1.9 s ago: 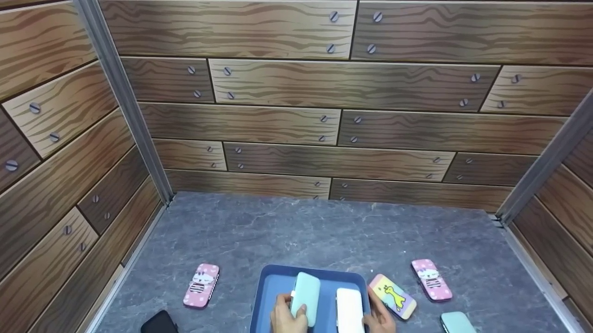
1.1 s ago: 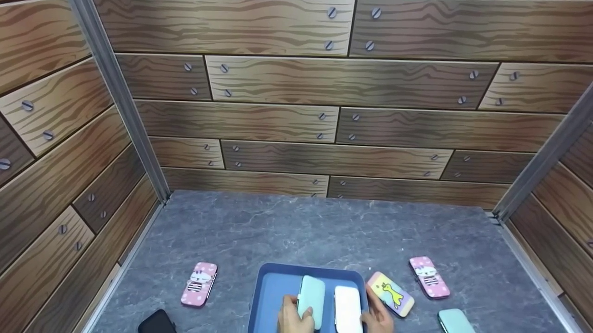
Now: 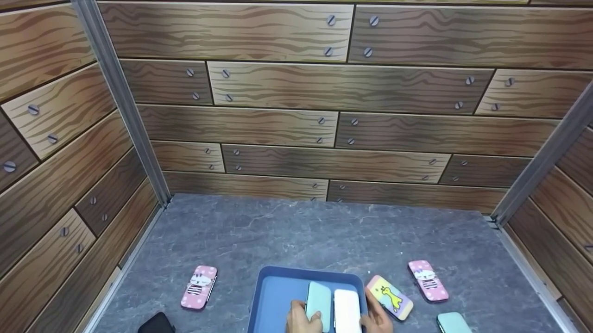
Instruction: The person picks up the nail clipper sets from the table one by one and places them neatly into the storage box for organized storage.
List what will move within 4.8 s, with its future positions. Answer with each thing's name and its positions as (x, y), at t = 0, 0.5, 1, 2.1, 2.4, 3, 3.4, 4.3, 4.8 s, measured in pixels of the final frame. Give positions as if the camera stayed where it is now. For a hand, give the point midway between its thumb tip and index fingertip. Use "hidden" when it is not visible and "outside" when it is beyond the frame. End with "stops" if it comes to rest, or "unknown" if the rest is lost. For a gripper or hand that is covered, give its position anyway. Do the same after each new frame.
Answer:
left hand: (321, 311) (323, 312) (324, 312) (324, 311) (320, 308) (312, 297) (301, 295) (264, 297) (235, 304)

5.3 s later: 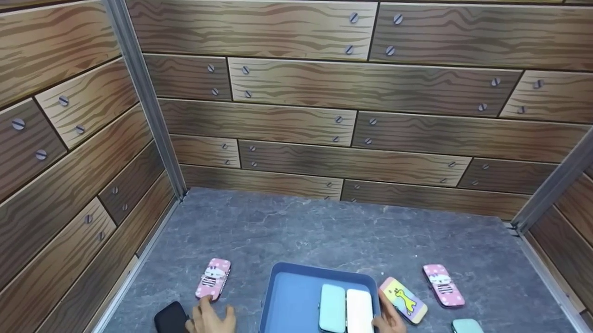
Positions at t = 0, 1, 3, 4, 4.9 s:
black nail clipper case: (172, 320) (174, 319) (184, 318) (200, 313) (221, 308)
left hand: (231, 305) (202, 322) (205, 326) (217, 314) (233, 309)

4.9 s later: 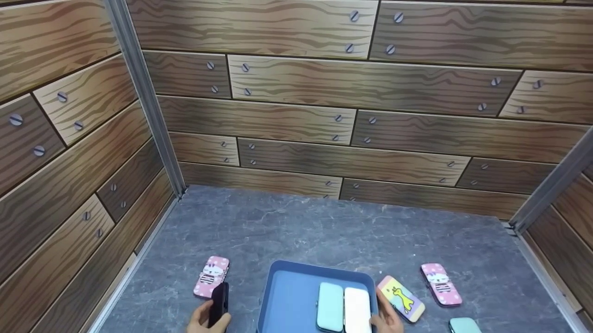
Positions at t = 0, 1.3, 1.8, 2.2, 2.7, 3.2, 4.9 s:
black nail clipper case: (219, 305) hidden hidden (254, 299) (268, 297) (281, 297) hidden

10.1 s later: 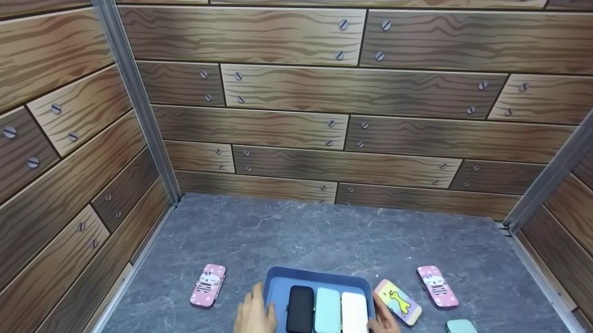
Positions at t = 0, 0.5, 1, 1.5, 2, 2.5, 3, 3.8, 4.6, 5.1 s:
pink cartoon cat nail clipper case: (208, 285) (208, 285) (208, 285) (208, 285) (208, 285) (209, 284) (210, 285) (220, 279) (239, 284) (258, 286)
left hand: (279, 293) (263, 291) (250, 289) (240, 290) (230, 287) (222, 286) (222, 288) (232, 285) (251, 290) (269, 293)

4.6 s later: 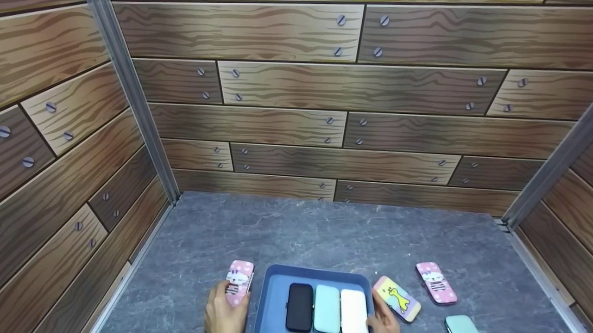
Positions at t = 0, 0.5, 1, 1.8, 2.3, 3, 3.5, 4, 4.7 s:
pink cartoon cat nail clipper case: (238, 282) (257, 284) (268, 289) (276, 297) stops
left hand: (250, 288) (268, 290) (278, 294) (286, 304) (285, 303) (287, 303) (288, 309) (288, 311) (270, 301)

